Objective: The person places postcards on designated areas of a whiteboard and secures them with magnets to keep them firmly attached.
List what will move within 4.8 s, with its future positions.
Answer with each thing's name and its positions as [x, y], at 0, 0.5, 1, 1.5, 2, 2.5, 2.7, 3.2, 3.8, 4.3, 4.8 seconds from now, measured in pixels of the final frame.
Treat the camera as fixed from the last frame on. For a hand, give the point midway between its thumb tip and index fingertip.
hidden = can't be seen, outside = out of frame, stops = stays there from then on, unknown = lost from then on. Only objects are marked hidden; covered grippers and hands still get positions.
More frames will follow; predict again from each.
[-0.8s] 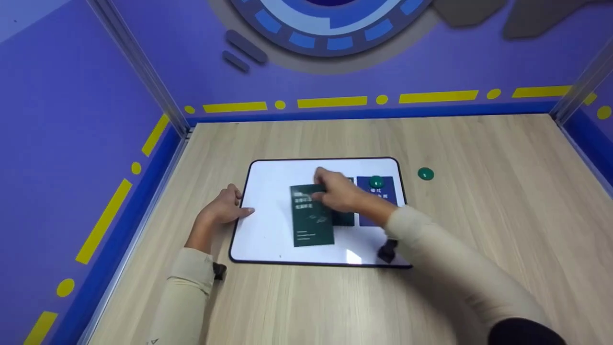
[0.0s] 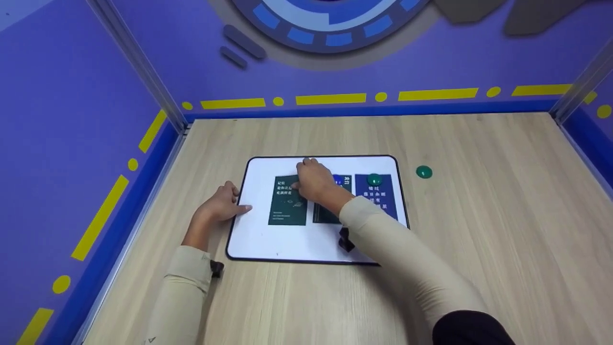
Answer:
round green magnet: [423, 172] [423, 172] [423, 172] [423, 172] [423, 172] [423, 172] [423, 172] [424, 172] [425, 172] [381, 164] [302, 179]
right hand: [298, 180] [297, 180] [297, 180] [298, 179] [362, 156] [440, 174] [442, 178] [430, 174] [426, 176] [383, 168] [304, 183]

